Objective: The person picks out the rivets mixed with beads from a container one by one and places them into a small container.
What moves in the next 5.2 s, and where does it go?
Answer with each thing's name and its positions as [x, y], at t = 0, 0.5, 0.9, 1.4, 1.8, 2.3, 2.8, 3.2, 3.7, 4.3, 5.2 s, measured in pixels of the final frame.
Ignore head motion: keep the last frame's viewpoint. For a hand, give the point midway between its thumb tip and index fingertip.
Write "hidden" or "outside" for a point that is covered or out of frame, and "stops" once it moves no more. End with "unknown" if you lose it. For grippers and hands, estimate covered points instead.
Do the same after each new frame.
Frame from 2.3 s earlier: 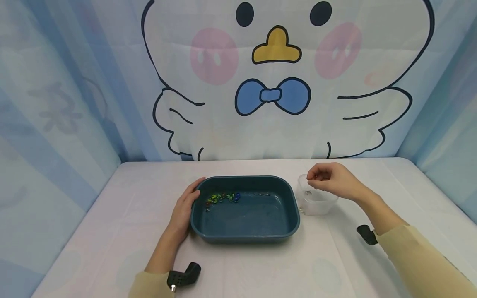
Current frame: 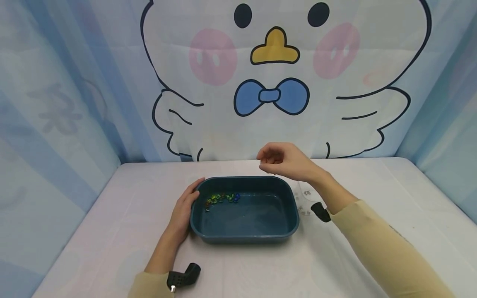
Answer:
right hand: [261, 164] [246, 164] [232, 166] [219, 175] [214, 180] [210, 187] [211, 193] [211, 198] [211, 202] [211, 206] [210, 211]

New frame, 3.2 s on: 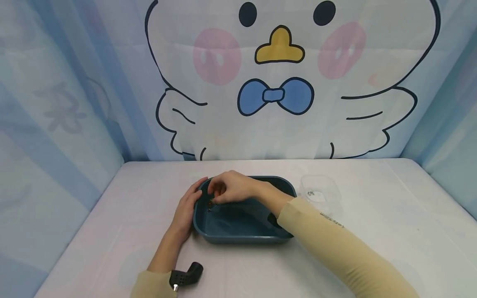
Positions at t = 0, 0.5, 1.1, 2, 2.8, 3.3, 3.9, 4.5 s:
right hand: [214, 198] [214, 202] [214, 206] [213, 211] [220, 214] [222, 214] [223, 215] [220, 211]

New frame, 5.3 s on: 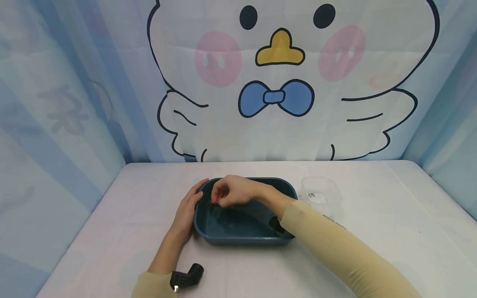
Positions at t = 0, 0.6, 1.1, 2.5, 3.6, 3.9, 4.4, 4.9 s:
small metal rivet: [213, 203] [217, 197] [220, 189] [250, 168] [280, 169] [287, 171] [302, 172] [311, 182]
right hand: [220, 203] [222, 197] [224, 189] [253, 170] [281, 170] [289, 172] [303, 174] [312, 183]

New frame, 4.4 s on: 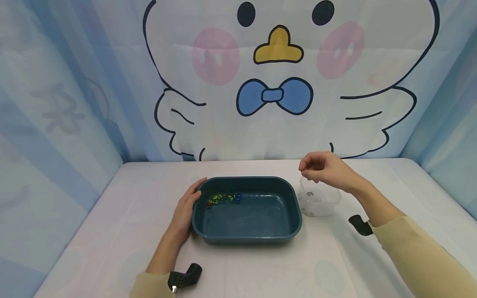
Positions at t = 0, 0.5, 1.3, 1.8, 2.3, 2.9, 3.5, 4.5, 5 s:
small metal rivet: [300, 171] [310, 181] hidden hidden hidden hidden hidden hidden hidden
right hand: [302, 173] [311, 182] [311, 181] [304, 173] [294, 169] [277, 162] [260, 158] [233, 164] [222, 173]

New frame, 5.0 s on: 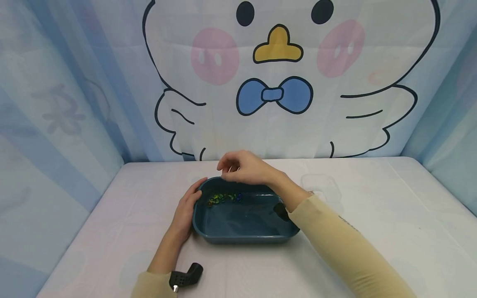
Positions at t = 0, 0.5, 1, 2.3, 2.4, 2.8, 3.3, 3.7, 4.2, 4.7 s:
right hand: [222, 173] [214, 182] [210, 190] [216, 202] [216, 203] [216, 205] [216, 204] [217, 206] [214, 208] [212, 209]

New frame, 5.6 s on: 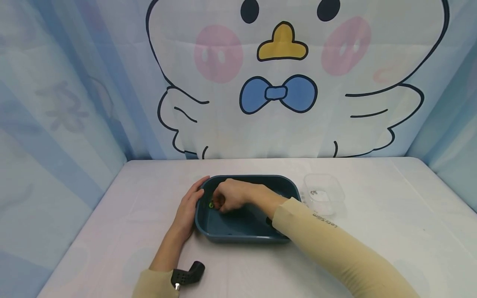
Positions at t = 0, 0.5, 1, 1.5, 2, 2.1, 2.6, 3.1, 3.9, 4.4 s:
small metal rivet: hidden hidden hidden hidden [218, 209] [219, 208] [219, 199] [221, 189] [236, 175] [256, 169]
right hand: [220, 209] [222, 211] [222, 212] [224, 213] [223, 208] [223, 207] [223, 198] [225, 188] [240, 175] [259, 169]

